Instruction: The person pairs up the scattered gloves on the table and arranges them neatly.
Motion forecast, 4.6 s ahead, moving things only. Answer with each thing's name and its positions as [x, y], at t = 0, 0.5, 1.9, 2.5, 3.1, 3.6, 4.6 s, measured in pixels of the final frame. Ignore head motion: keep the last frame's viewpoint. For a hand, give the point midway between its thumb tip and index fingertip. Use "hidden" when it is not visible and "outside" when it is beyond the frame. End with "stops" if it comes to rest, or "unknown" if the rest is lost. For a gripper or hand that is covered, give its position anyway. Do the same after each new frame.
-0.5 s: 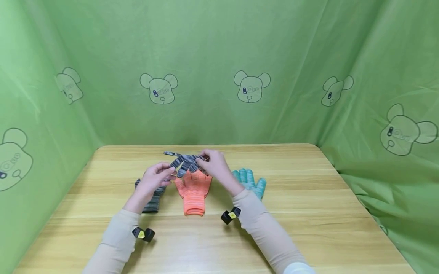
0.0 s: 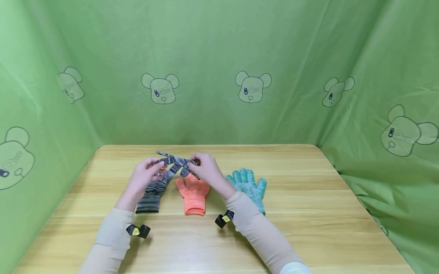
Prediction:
gray and black striped knit glove: [178, 164] [168, 169] [151, 176] [150, 181] [149, 182] [148, 185] [142, 187]
left hand: [175, 163] [166, 159] [157, 158] [157, 162] [157, 163] [157, 165] [149, 165]
right hand: [200, 163] [189, 169] [169, 185] [166, 190] [166, 181] [166, 175] [164, 177]

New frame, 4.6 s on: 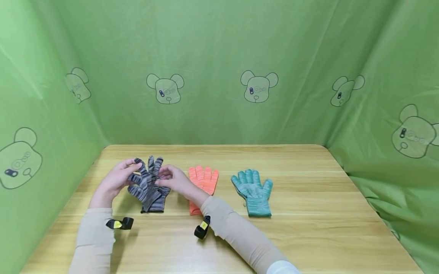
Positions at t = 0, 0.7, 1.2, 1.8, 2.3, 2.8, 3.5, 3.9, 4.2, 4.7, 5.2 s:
left hand: [154, 165] [150, 161] [150, 161] [152, 162] [152, 162] [151, 163] [149, 161] [146, 166] [148, 177] [155, 186] [155, 184]
right hand: [169, 177] [170, 174] [168, 174] [176, 173] [179, 174] [180, 177] [184, 178] [183, 179] [180, 183] [175, 189] [176, 187]

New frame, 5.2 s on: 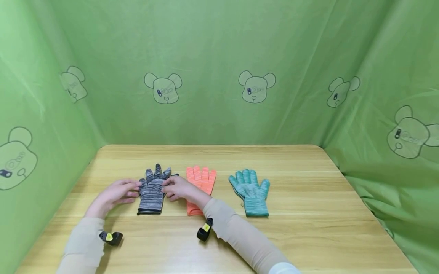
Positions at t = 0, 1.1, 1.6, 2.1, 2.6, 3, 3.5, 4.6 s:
left hand: [152, 184] [152, 181] [156, 170] [159, 171] [160, 172] [161, 173] stops
right hand: [174, 187] [178, 180] [185, 169] [186, 171] [185, 174] [183, 178] [185, 178] [187, 171]

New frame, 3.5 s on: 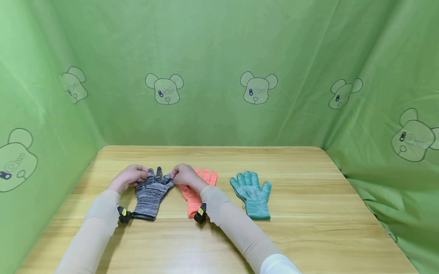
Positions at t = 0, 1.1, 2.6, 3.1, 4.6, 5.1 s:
left hand: [162, 174] [161, 177] [156, 191] [156, 191] [169, 168] [171, 173]

